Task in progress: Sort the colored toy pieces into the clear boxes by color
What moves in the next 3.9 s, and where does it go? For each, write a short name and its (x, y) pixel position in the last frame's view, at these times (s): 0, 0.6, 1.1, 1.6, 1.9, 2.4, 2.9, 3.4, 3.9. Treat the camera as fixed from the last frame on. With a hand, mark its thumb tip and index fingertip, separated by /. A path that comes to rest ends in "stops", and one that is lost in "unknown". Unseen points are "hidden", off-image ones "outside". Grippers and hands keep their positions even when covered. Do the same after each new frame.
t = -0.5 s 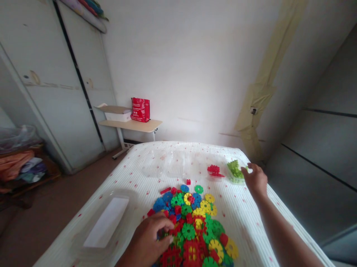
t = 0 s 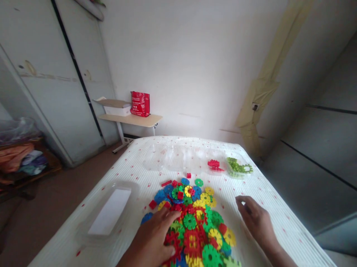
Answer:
light green lattice piece: hidden hidden (170, 208) (196, 216) (218, 216) outside (246, 196) (238, 165) hidden
light green window frame piece: hidden hidden hidden outside outside (175, 259) (178, 236) (175, 201) (173, 203)
left hand: (164, 250)/(180, 215) (175, 208)/(173, 203) (169, 196)/(167, 198) (193, 200)/(192, 195) (196, 208)/(195, 205) unknown
right hand: (239, 203)/(236, 201) (235, 238)/(235, 244) (222, 229)/(221, 233) (204, 221)/(201, 210) (222, 218)/(221, 216) outside/(231, 266) (252, 198)/(254, 201) (242, 168)/(241, 167) (231, 207)/(228, 209)

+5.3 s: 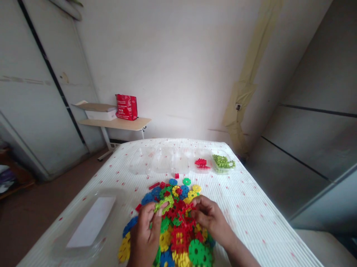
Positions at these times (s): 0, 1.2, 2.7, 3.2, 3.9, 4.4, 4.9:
light green window frame piece: (165, 205) (162, 205) (162, 203) (161, 202) (166, 207) (173, 214) (199, 225)
left hand: (159, 212)/(157, 208) (159, 212)/(157, 209) (158, 211)/(156, 208) (158, 210)/(155, 208) (162, 212)/(161, 209) (168, 217)/(170, 212) (163, 218)/(166, 210)
right hand: (191, 213)/(193, 210) (198, 202)/(198, 201) (229, 161)/(229, 163) (227, 153)/(225, 153) (214, 198)/(210, 197) (200, 209)/(198, 207) (206, 222)/(205, 220)

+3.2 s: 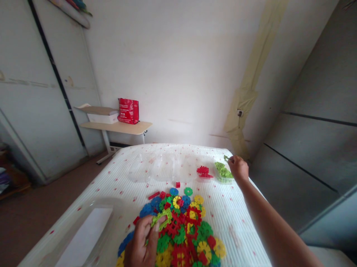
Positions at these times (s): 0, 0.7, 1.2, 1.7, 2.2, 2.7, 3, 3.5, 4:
light green window frame piece: (162, 219) (168, 223) (176, 231) (206, 246) (208, 261) outside (235, 177) hidden hidden
left hand: (158, 225)/(155, 222) (162, 228)/(161, 224) (169, 235)/(171, 228) (164, 235)/(166, 225) (160, 233)/(163, 224) (161, 231)/(161, 223) (160, 230)/(161, 222) stops
right hand: (230, 162)/(229, 161) (219, 212)/(214, 211) (204, 226)/(202, 223) (212, 242)/(209, 239) unknown

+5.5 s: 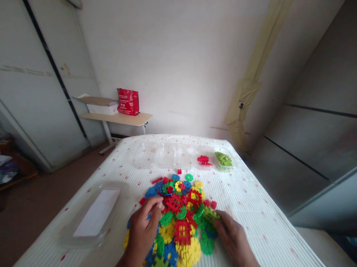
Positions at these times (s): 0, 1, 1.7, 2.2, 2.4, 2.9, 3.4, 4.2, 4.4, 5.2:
light green grid piece: (210, 216) (186, 255) hidden hidden hidden hidden hidden hidden hidden hidden
light green solid toothed piece: (161, 263) (161, 263) outside (179, 234) (222, 161) (225, 151) hidden hidden hidden hidden
red lattice square piece: (175, 203) (175, 203) (175, 203) (175, 203) (175, 203) (175, 203) (175, 203) (173, 202) (167, 198) (174, 199)
red window frame piece: hidden hidden hidden (194, 198) (194, 198) (194, 198) (194, 198) (197, 199) (203, 192) (180, 194)
left hand: (160, 206)/(162, 202) (150, 198)/(152, 196) (148, 197)/(150, 195) (149, 197)/(149, 195) (150, 197)/(149, 195) (150, 196)/(149, 196) (155, 201)/(158, 198) (165, 210)/(174, 199) (163, 205)/(165, 196) (165, 204)/(170, 189)
right hand: (215, 221)/(212, 216) (188, 260)/(185, 261) outside/(166, 263) (186, 232)/(187, 233) (223, 166)/(223, 164) (226, 147)/(228, 145) (217, 179)/(215, 178) (200, 201)/(195, 198) (206, 195)/(201, 191) (180, 200)/(176, 204)

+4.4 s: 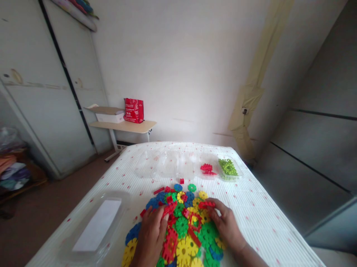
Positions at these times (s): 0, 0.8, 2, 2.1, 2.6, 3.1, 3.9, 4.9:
red lattice square piece: (169, 210) (175, 212) (206, 169) (206, 169) hidden hidden hidden hidden
red window frame piece: (206, 205) (182, 207) hidden hidden hidden hidden hidden hidden
green gear discs: hidden hidden hidden hidden hidden hidden (166, 218) (162, 183)
left hand: (164, 218)/(167, 208) (166, 217)/(171, 201) (164, 223)/(165, 206) (166, 225)/(168, 208) (176, 231)/(178, 223) (163, 218)/(168, 214) (165, 219)/(172, 209) (162, 183)/(162, 184)
right hand: (209, 208)/(204, 204) (181, 213)/(178, 218) (204, 210)/(202, 205) (202, 215)/(201, 205) (198, 215)/(196, 213) (181, 213)/(180, 209) (188, 202)/(187, 209) (193, 202)/(187, 203)

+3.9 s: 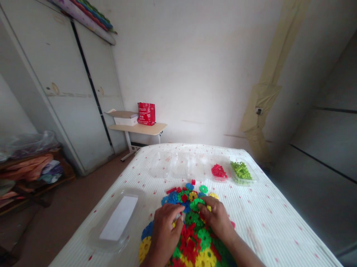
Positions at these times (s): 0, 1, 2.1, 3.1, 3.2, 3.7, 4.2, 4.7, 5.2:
green gear discs: (180, 216) (175, 183) (160, 169) stops
blue gear disc: hidden hidden (173, 198) (173, 202) (172, 202) (172, 195) (176, 165) (182, 169) (182, 169)
left hand: (178, 217)/(185, 209) (175, 183)/(175, 184) (165, 206)/(171, 202) (169, 206)/(176, 196) (169, 206)/(176, 197) (171, 196)/(174, 196) (177, 162)/(176, 162) (178, 167)/(178, 166) (160, 216)/(165, 210)
right hand: (200, 203)/(199, 210) (205, 203)/(199, 204) (222, 193)/(219, 195) (219, 195)/(216, 199) stops

